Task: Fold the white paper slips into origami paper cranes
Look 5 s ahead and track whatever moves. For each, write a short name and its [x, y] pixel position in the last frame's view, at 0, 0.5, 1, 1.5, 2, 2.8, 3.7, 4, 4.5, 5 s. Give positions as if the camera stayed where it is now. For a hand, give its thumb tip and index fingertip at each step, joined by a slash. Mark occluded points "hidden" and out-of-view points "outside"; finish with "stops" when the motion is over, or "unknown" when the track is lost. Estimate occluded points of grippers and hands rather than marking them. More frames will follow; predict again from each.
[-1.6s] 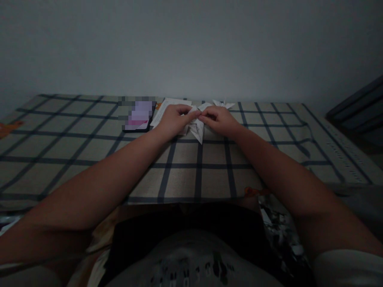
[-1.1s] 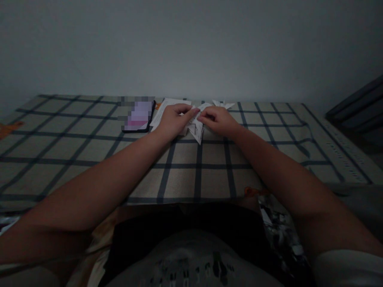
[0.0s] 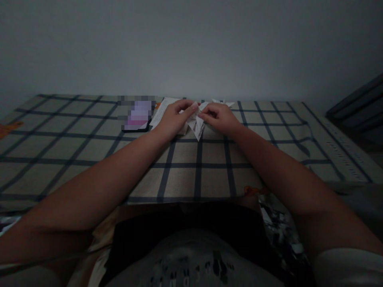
white folded origami paper: [196, 124] [195, 115] [194, 113] [201, 106] [200, 109] [199, 110] [200, 111] stops
left hand: [198, 107]/[199, 108] [202, 115]/[199, 104] [198, 111]/[198, 101] [196, 101]/[201, 107] [200, 105]/[201, 112] [200, 106]/[198, 111] [198, 106]/[200, 103] [199, 113]/[200, 100] [198, 114]/[200, 102] [201, 117]/[201, 101]
right hand: [199, 116]/[202, 119] [197, 113]/[200, 115] [198, 112]/[199, 113] [202, 106]/[205, 108] [200, 107]/[205, 110] [198, 109]/[204, 112] [199, 110]/[203, 112] [200, 110]/[205, 111] [198, 112]/[201, 111] [198, 111]/[204, 110]

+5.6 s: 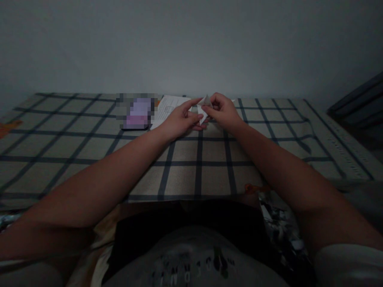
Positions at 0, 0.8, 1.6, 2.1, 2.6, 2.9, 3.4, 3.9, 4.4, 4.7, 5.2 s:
white folded origami paper: [203, 110] [203, 109] [202, 115] [199, 117] [198, 119] [198, 121] stops
left hand: [205, 117]/[204, 100] [205, 117]/[203, 99] [202, 114]/[203, 108] [199, 109]/[195, 112] [198, 107]/[196, 110] [199, 109]/[196, 112] [201, 112]/[198, 115] stops
right hand: [198, 107]/[208, 107] [201, 103]/[211, 106] [196, 115]/[206, 112] [197, 114]/[203, 115] [198, 110]/[205, 114] [198, 108]/[204, 111] [198, 109]/[204, 111] [197, 108]/[205, 111] [199, 107]/[204, 112] [201, 103]/[206, 112] [202, 107]/[205, 111]

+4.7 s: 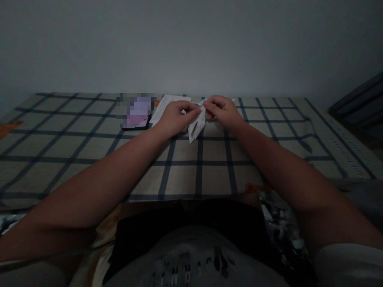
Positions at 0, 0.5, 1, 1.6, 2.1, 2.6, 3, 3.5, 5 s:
white folded origami paper: [197, 123] [197, 123] [197, 123] [197, 123] [195, 113] [198, 103] [199, 109] stops
left hand: [200, 111]/[200, 114] [199, 111]/[198, 115] [199, 111]/[198, 114] [200, 111]/[198, 116] [194, 97]/[193, 101] [195, 104]/[197, 96] [196, 103]/[198, 105] [203, 116]/[202, 107] [197, 107]/[195, 91]
right hand: [201, 102]/[206, 111] [202, 107]/[205, 111] [201, 102]/[203, 112] [204, 98]/[206, 113] [197, 109]/[203, 108] [199, 104]/[204, 104] [199, 105]/[202, 105] [197, 105]/[202, 105] [200, 101]/[204, 107]

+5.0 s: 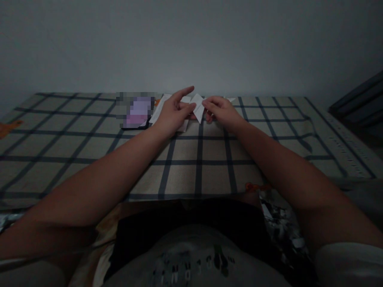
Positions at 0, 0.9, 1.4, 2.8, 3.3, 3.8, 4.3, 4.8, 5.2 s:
white folded origami paper: [197, 107] [192, 106] [189, 108] [191, 112] [191, 99] [193, 101] [194, 103] [197, 110] [197, 112]
left hand: [197, 106]/[194, 90] [197, 105]/[191, 105] [197, 99]/[191, 107] [195, 101]/[192, 108] [197, 96]/[193, 110] [200, 101]/[192, 116] [199, 97]/[192, 110] [196, 99]/[197, 102] [196, 101]/[198, 103]
right hand: [199, 100]/[203, 107] [196, 113]/[201, 117] [194, 116]/[203, 123] [193, 111]/[200, 123] [196, 103]/[204, 117] [195, 110]/[202, 119] [197, 109]/[207, 119] [193, 122]/[208, 122] [197, 112]/[205, 119]

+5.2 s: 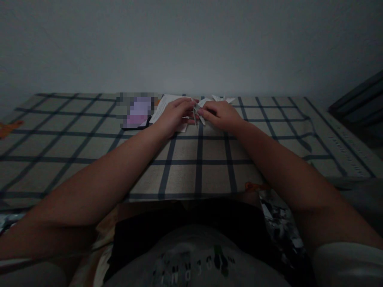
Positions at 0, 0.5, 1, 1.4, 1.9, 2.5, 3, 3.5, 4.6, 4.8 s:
white folded origami paper: [197, 112] [198, 110] [197, 109] [198, 113] [198, 108] [201, 107] [198, 106] [194, 104] [195, 111] [196, 110]
left hand: [196, 102]/[198, 103] [197, 105]/[197, 105] [195, 99]/[194, 104] [194, 101]/[196, 106] [199, 106]/[196, 109] [199, 105]/[196, 112] [198, 106]/[195, 113] [199, 106]/[195, 110] [199, 110]/[198, 113] [198, 113]/[200, 112]
right hand: [197, 112]/[205, 119] [201, 111]/[196, 102] [200, 113]/[195, 102] [197, 107]/[199, 109] [199, 108]/[199, 90] [200, 104]/[203, 82] [199, 106]/[201, 88] [198, 116]/[196, 111] [198, 118]/[197, 112] [199, 118]/[199, 113]

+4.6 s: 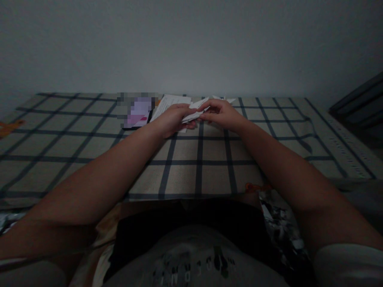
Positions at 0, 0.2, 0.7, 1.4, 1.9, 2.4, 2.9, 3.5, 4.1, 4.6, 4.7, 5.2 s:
white folded origami paper: [195, 111] [196, 110] [196, 109] [194, 109] [196, 110] [199, 110] [199, 106] [199, 107] [200, 107] stops
left hand: [199, 111]/[198, 113] [198, 113]/[200, 112] [196, 114]/[198, 110] [195, 114]/[203, 106] [197, 115]/[201, 102] [200, 116]/[204, 100] [203, 114]/[203, 108] [203, 114]/[202, 108] [203, 115]/[203, 109] [202, 115]/[203, 113] stops
right hand: [199, 118]/[197, 112] [199, 118]/[199, 113] [198, 117]/[198, 113] [198, 114]/[196, 113] [200, 113]/[199, 113] [199, 108]/[203, 110] [200, 108]/[202, 109] [200, 108]/[202, 104] [200, 107]/[202, 104] [200, 104]/[204, 102] [200, 104]/[204, 101] [198, 106]/[206, 111]

